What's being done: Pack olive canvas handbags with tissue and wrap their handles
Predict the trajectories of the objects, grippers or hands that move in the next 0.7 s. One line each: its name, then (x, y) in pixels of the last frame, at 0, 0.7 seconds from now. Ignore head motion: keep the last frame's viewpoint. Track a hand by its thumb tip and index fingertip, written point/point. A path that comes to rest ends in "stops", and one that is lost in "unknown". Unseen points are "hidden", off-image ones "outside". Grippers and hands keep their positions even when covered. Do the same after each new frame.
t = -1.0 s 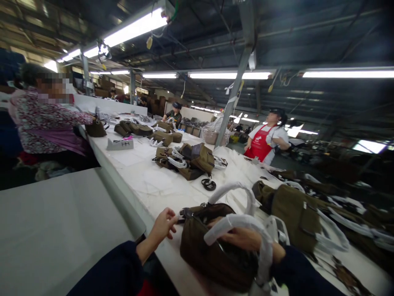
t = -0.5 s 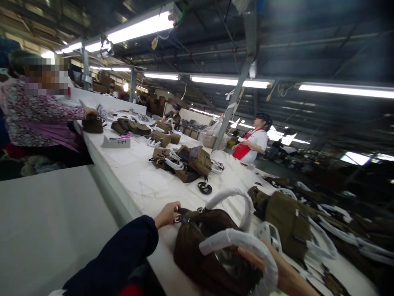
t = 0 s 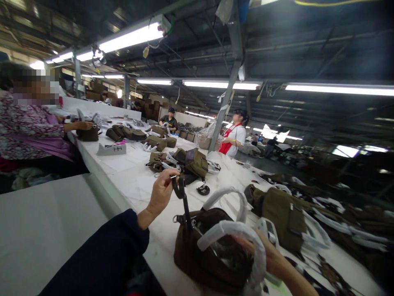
olive canvas handbag with white-wrapped handles: (212, 251) (222, 260)
left hand: (177, 179)/(179, 176) (223, 233)/(233, 242)
right hand: (233, 236)/(232, 241) (244, 230)/(235, 229)

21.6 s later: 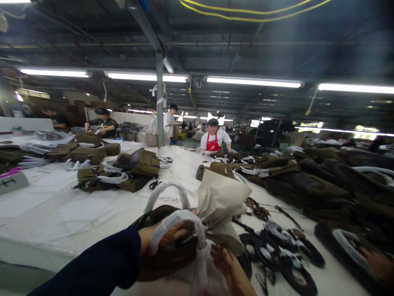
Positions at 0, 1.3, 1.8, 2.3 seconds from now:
left hand: (190, 232)/(196, 221) (174, 222)/(179, 205) (176, 217)/(176, 218) unknown
right hand: (226, 250)/(216, 246) (169, 222)/(165, 220) (177, 221)/(178, 225) (208, 212)/(213, 217)

